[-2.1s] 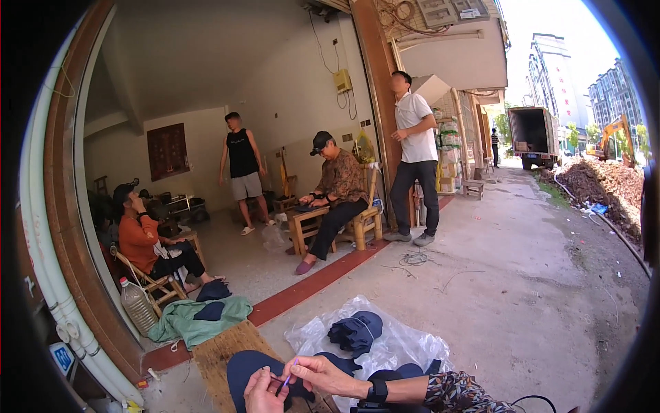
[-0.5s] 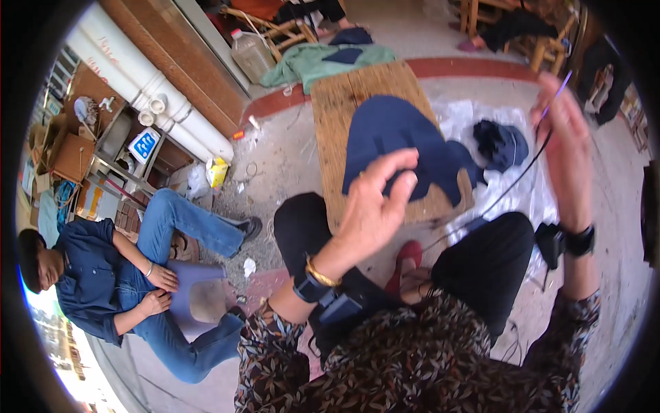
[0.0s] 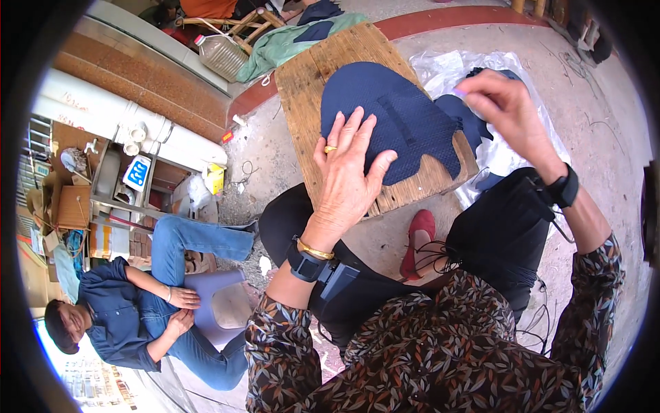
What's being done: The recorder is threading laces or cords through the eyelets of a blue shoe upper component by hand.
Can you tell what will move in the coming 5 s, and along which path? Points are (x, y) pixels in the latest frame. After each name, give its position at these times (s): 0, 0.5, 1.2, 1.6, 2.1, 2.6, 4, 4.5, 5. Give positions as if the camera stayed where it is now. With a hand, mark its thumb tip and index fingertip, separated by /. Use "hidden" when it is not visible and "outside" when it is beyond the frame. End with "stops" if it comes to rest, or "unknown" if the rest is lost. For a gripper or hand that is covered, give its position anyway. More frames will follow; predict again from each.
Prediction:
navy blue shoe upper: (384, 122) (386, 135) (367, 124) (364, 128) (372, 114) (362, 122) stops
purple lacing needle: (459, 93) (426, 84) (421, 141) (402, 127) (408, 117) hidden (396, 103) (387, 100) (378, 97)
black lace cord: hidden hidden (451, 204) (450, 194) (449, 182) hidden (423, 193) stops
left hand: (393, 156)/(373, 121) (404, 165)/(377, 128) (413, 156)/(374, 120) (402, 158)/(375, 120) (406, 149)/(378, 111) (399, 154)/(368, 120) (408, 153)/(375, 115) stops
right hand: (474, 96)/(465, 87) (447, 89)/(442, 84) (435, 151)/(432, 142) (414, 140)/(413, 133) (412, 102)/(415, 94) (378, 120)/(386, 107) (399, 110)/(404, 106) (384, 101)/(389, 96) (388, 111)/(391, 96)

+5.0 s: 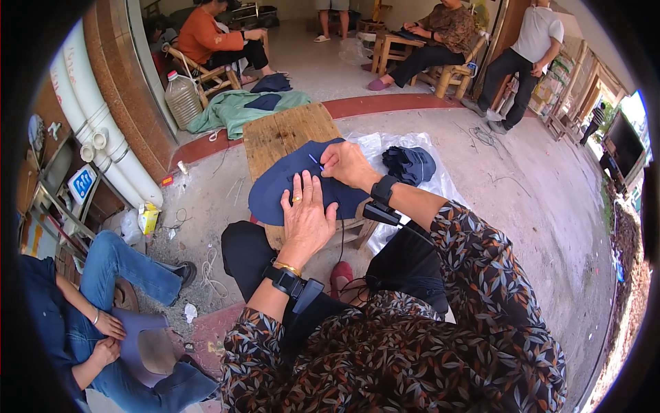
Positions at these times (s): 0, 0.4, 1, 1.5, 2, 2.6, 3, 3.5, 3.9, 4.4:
navy blue shoe upper: (304, 181) (301, 184) (311, 174) (302, 173) (306, 178) (306, 182) (319, 178) (306, 181) stops
purple lacing needle: (315, 161) (319, 168) (325, 167) (331, 165) (412, 142) (382, 152) (355, 162) (315, 178) (305, 185) (297, 189)
black lace cord: (342, 237) (342, 237) (351, 238) (349, 207) (347, 179) (375, 176) (393, 171) (312, 190) (309, 193) (305, 194)
left hand: (332, 204)/(313, 176) (331, 204)/(315, 175) (332, 203)/(321, 175) (330, 206)/(307, 168) (326, 220)/(305, 166) (270, 199)/(297, 164) (268, 197)/(300, 162) (292, 204)/(282, 184) stops
right hand: (321, 173)/(324, 161) (307, 159)/(316, 144) (320, 124)/(322, 130) (327, 161)/(324, 170) (416, 134)/(409, 136) (471, 143)/(466, 143) (481, 138)/(480, 138) (330, 170)/(326, 168) (320, 178)/(316, 178) (311, 185)/(311, 181)

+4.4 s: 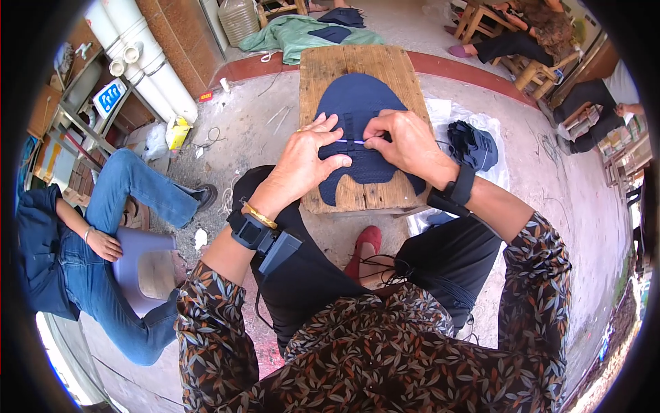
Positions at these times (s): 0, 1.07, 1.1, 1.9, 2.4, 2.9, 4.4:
purple lacing needle: (353, 141) (324, 155) (317, 156) (293, 125) (175, 158) (342, 118) (387, 136)
black lace cord: (361, 151) (351, 150) (351, 150) (333, 151) (271, 163) (358, 152) (371, 156)
left hand: (347, 162)/(342, 131) (316, 158)/(313, 156) (312, 159)/(309, 157) (289, 134)/(288, 139) (179, 168)/(176, 168) (328, 132)/(333, 117) (373, 147)/(361, 137)
right hand: (371, 142)/(373, 138) (368, 161)/(362, 116) (367, 161)/(361, 116) (376, 178)/(371, 115) (376, 183)/(371, 114) (386, 165)/(378, 112) (389, 152)/(381, 116)

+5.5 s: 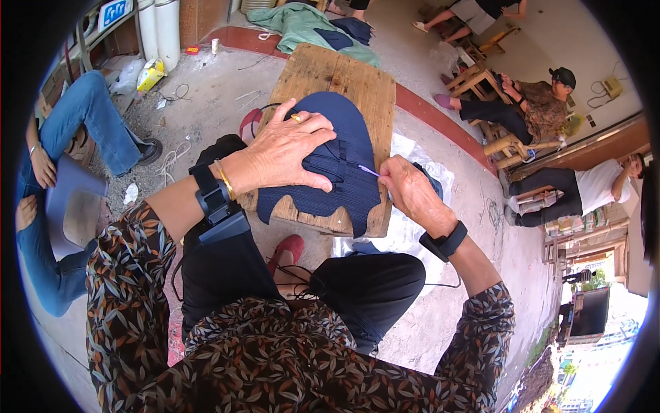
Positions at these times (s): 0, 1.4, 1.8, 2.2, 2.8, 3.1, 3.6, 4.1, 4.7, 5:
purple lacing needle: (369, 171) (462, 168) (335, 141) (320, 140) (315, 141) (315, 142) (318, 146) (312, 148) (287, 147) (298, 137)
black lace cord: (330, 170) (371, 168) (326, 164) (325, 167) (329, 165) (330, 163) (350, 161) (326, 173) (319, 166) (328, 158)
left hand: (325, 190)/(331, 133) (325, 177)/(327, 104) (313, 177)/(312, 116) (317, 179)/(314, 118) (307, 154)/(306, 130) (296, 138)/(294, 135) (302, 144)/(298, 139) (298, 148)/(289, 146) (273, 149)/(263, 144) (282, 136)/(277, 133)
right hand: (380, 177)/(388, 171) (465, 174)/(456, 171) (350, 146)/(349, 139) (331, 145)/(333, 138) (346, 153)/(356, 138) (339, 175)/(363, 155) (349, 209)/(360, 197) (333, 176)/(353, 160) (330, 182)/(357, 174) (332, 181)/(356, 171)

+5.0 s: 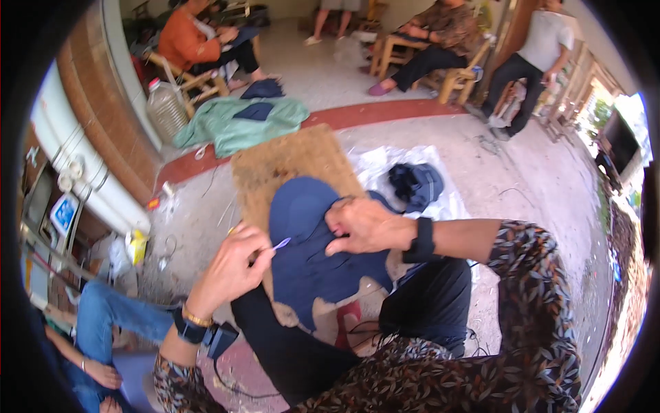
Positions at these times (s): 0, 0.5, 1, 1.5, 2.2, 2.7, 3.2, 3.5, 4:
navy blue shoe upper: (315, 248) (298, 243) (307, 235) (308, 232) (317, 243) (326, 248) stops
purple lacing needle: (280, 245) (265, 236) (280, 231) (272, 218) (188, 236) (284, 197) (325, 204) (325, 193) (350, 166)
black lace cord: (315, 243) (322, 206) (338, 213) (342, 207) (276, 240) (324, 232) (329, 239) (327, 225) (329, 195)
left hand: (268, 253)/(263, 253) (262, 218)/(267, 228) (277, 233)/(280, 229) (275, 226)/(273, 228) (188, 246)/(187, 245) (281, 214)/(283, 213) (318, 218)/(304, 171) (318, 212)/(316, 197) (312, 197)/(323, 198)
right hand: (332, 252)/(344, 230) (308, 252)/(317, 230) (324, 272)/(331, 257) (336, 271)/(329, 253) (350, 264)/(346, 240) (351, 220)/(344, 219) (324, 213)/(316, 223) (327, 196)/(318, 205) (355, 157)/(346, 173)

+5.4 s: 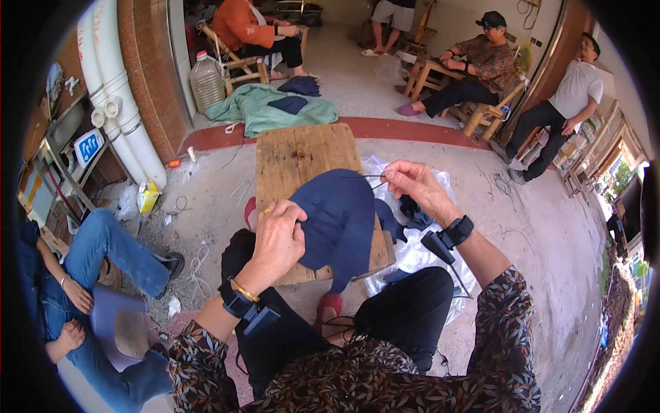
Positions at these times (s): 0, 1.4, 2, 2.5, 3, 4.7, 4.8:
navy blue shoe upper: (332, 222) (324, 227) (323, 228) (321, 227) (325, 224) (318, 236) (321, 237)
purple lacing needle: (386, 176) (351, 225) (348, 225) (342, 222) (331, 222) (312, 237) (313, 236)
black lace cord: (356, 178) (331, 224) (331, 224) (329, 224) (328, 229) stops
left hand: (303, 228)/(300, 223) (339, 242)/(320, 214) (338, 240)/(318, 213) (325, 229)/(312, 218) (314, 221)/(311, 218) (297, 246)/(294, 238) (297, 245)/(294, 237)
right hand: (387, 172)/(383, 181) (368, 231)/(365, 226) (360, 230)/(361, 225) (356, 227)/(360, 220) (345, 234)/(346, 226) (346, 245)/(351, 220) (347, 245)/(352, 219)

